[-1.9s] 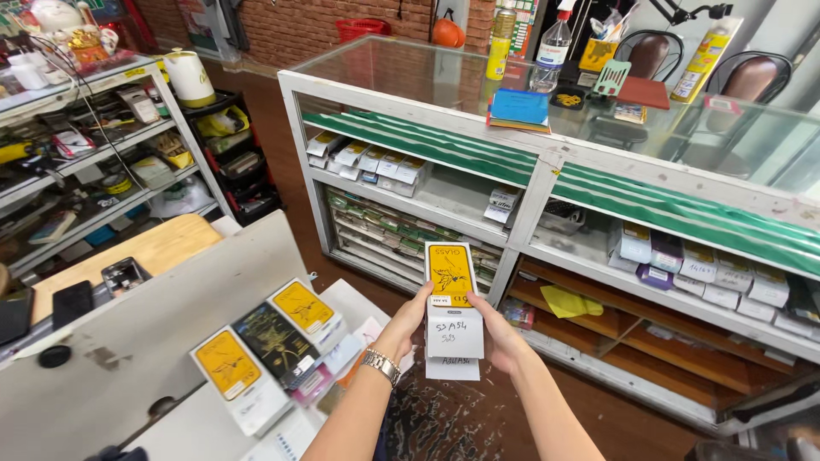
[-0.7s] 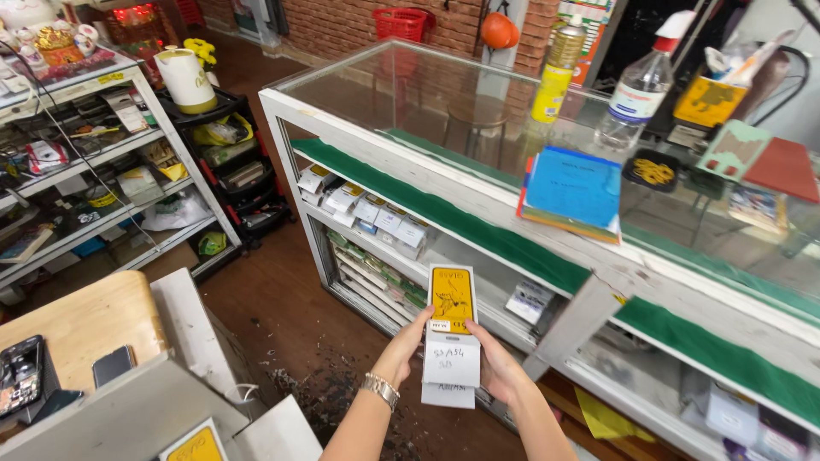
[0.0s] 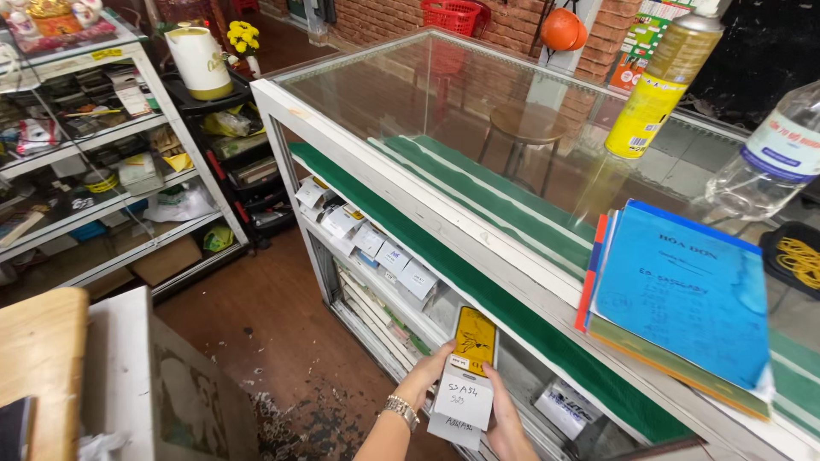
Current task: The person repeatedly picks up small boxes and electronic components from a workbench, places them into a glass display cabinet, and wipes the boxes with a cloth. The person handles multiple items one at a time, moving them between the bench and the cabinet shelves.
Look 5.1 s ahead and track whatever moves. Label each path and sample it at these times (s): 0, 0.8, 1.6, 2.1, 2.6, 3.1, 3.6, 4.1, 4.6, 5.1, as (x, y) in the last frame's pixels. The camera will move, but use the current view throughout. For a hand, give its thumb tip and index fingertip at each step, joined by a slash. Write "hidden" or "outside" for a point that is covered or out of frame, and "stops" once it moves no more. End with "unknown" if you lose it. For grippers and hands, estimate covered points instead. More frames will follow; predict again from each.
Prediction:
yellow-topped box stack labeled SS A54: (468, 371) (445, 310) (452, 313) stops
left hand: (453, 341)/(458, 360) (429, 318)/(409, 307) (434, 338)/(434, 329) (393, 408)/(403, 394) outside outside outside outside outside outside
right hand: (488, 365)/(469, 370) (476, 304)/(470, 305) (468, 320)/(469, 331) (438, 403)/(426, 389) outside outside outside outside outside outside

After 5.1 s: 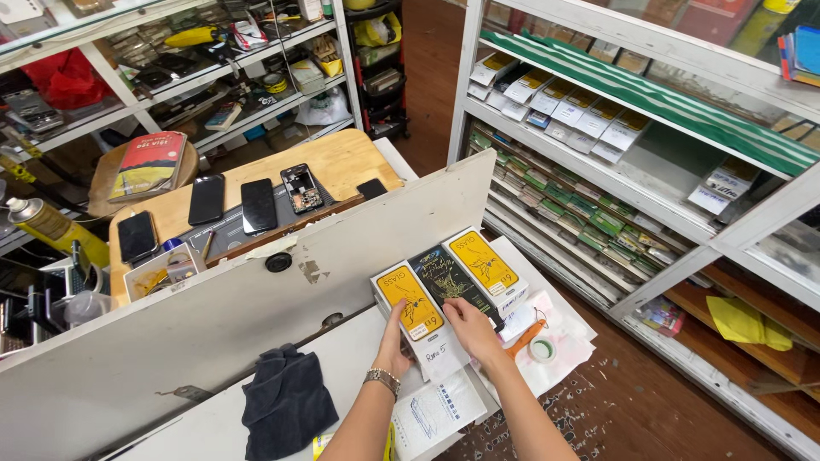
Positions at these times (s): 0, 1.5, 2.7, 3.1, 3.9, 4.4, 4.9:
yellow-topped box stack labeled Reno 5: (418, 318) (458, 325) (724, 268) (681, 212) (630, 193) (606, 179) (619, 169)
left hand: (400, 301)/(415, 311) (429, 295)/(455, 297) (696, 247)/(680, 265) (671, 204)/(663, 216) (624, 180)/(614, 186) (608, 170)/(597, 178) (607, 178)/(599, 187)
right hand: (447, 309)/(448, 302) (479, 313)/(460, 324) (737, 268)/(693, 275) (682, 217)/(652, 229) (640, 194)/(625, 205) (612, 187)/(602, 194) (630, 177)/(615, 185)

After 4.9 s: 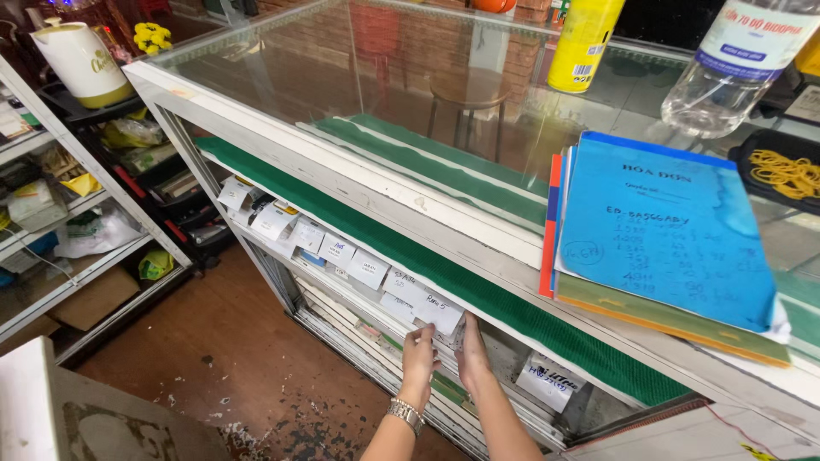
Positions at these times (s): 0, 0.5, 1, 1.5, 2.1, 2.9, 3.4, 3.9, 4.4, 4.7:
left hand: (431, 325)/(430, 332) (432, 370)/(440, 371) outside outside outside outside outside outside unknown
right hand: (471, 312)/(463, 313) (469, 349)/(463, 346) outside outside outside outside outside outside unknown

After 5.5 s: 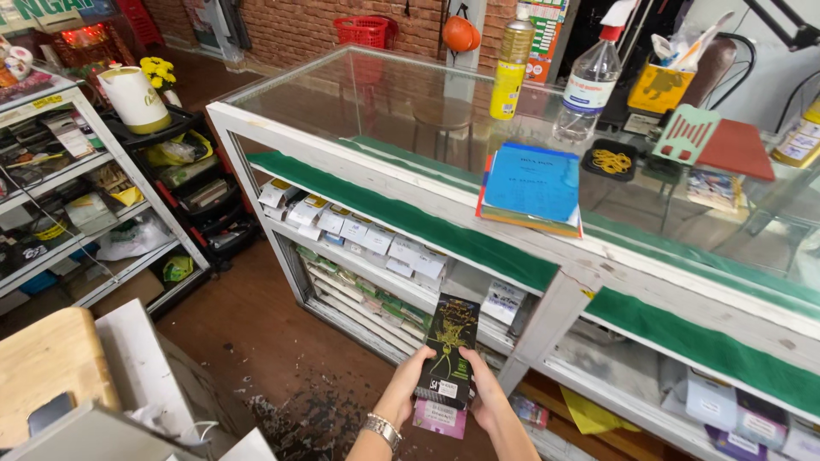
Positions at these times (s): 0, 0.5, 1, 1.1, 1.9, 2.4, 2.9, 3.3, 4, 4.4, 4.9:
black and gold box stack with pink tab: (448, 351) (449, 302) (450, 296) (448, 292) (455, 283) stops
long gray bar: hidden hidden hidden hidden hidden (510, 323) (507, 319) (496, 329) (491, 374) (508, 442) outside
left hand: (431, 350)/(441, 357) (435, 293)/(443, 301) (432, 284)/(432, 289) (433, 287)/(432, 291) (441, 297)/(444, 297) (493, 335)/(492, 337) (505, 332)/(500, 341) (486, 362)/(472, 353) (487, 397)/(486, 397) outside outside
right hand: (464, 349)/(456, 351) (466, 293)/(463, 301) (466, 289)/(464, 295) (464, 281)/(461, 287) (467, 296)/(474, 300) (508, 360)/(500, 365) (528, 362)/(522, 368) (501, 356)/(498, 364) (470, 415)/(473, 409) outside outside

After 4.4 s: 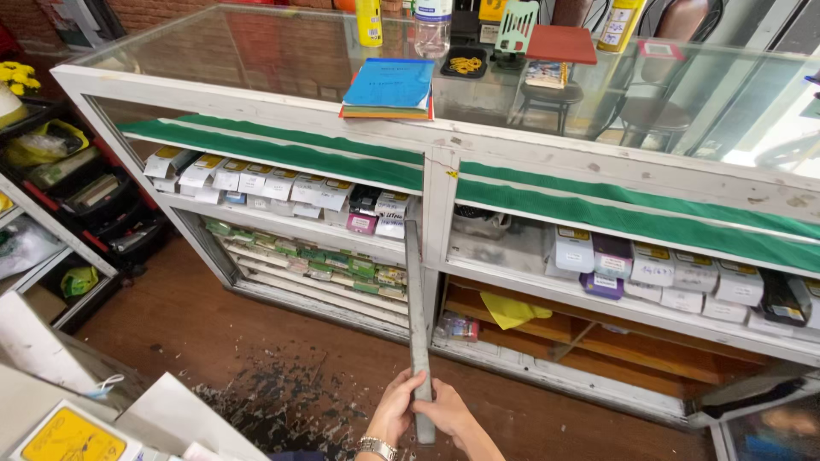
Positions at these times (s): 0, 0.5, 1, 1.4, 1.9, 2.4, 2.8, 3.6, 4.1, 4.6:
long gray bar: (418, 330) (481, 397) (483, 336) (469, 294) (461, 274) (453, 262) stops
left hand: (422, 374)/(424, 370) (491, 457)/(490, 446) (494, 376)/(495, 372) (482, 341)/(484, 340) (457, 314)/(457, 314) (434, 290)/(443, 292) (438, 296)/(444, 298) (453, 293)/(452, 296) (450, 292)/(448, 297) (435, 288)/(427, 290)
right hand: (414, 406)/(417, 390) outside (492, 407)/(497, 395) (474, 358)/(484, 350) (451, 328)/(460, 323) (443, 302)/(455, 293) (448, 267)/(456, 262) (454, 259)/(468, 270) (451, 261)/(458, 269) (464, 261)/(462, 257)

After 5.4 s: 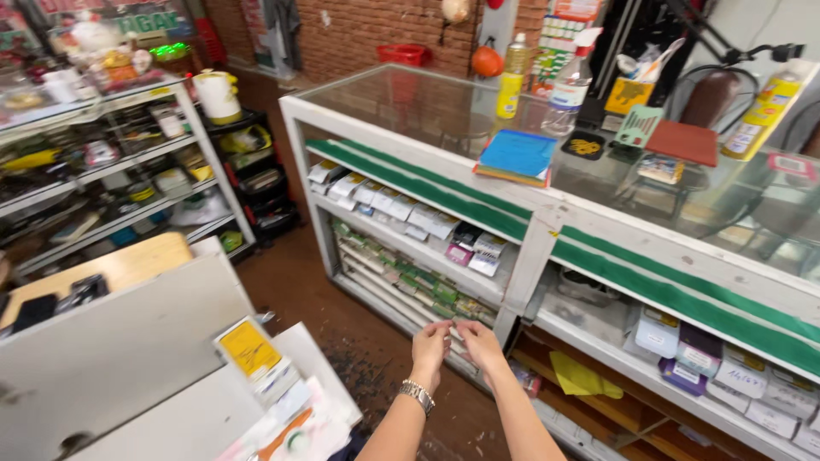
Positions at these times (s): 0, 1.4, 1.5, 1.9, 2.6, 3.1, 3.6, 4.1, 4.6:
yellow-topped box stack with blue handwriting: (256, 359) (279, 353) (275, 353) (269, 340) (444, 342) (502, 350) (488, 310) (468, 285) (477, 277)
left hand: (445, 327)/(451, 324) (263, 362)/(288, 363) (259, 359)/(285, 355) (252, 347)/(279, 340) (426, 330)/(445, 334) (487, 337)/(499, 347) (478, 297)/(490, 311) (459, 271)/(461, 288) (471, 263)/(467, 281)
right hand: (459, 328)/(456, 327) (297, 340)/(304, 357) (292, 341)/(297, 358) (289, 326)/(297, 342) (462, 338)/(456, 350) (520, 351)/(521, 361) (500, 309)/(508, 318) (472, 290)/(487, 303) (471, 282)/(492, 304)

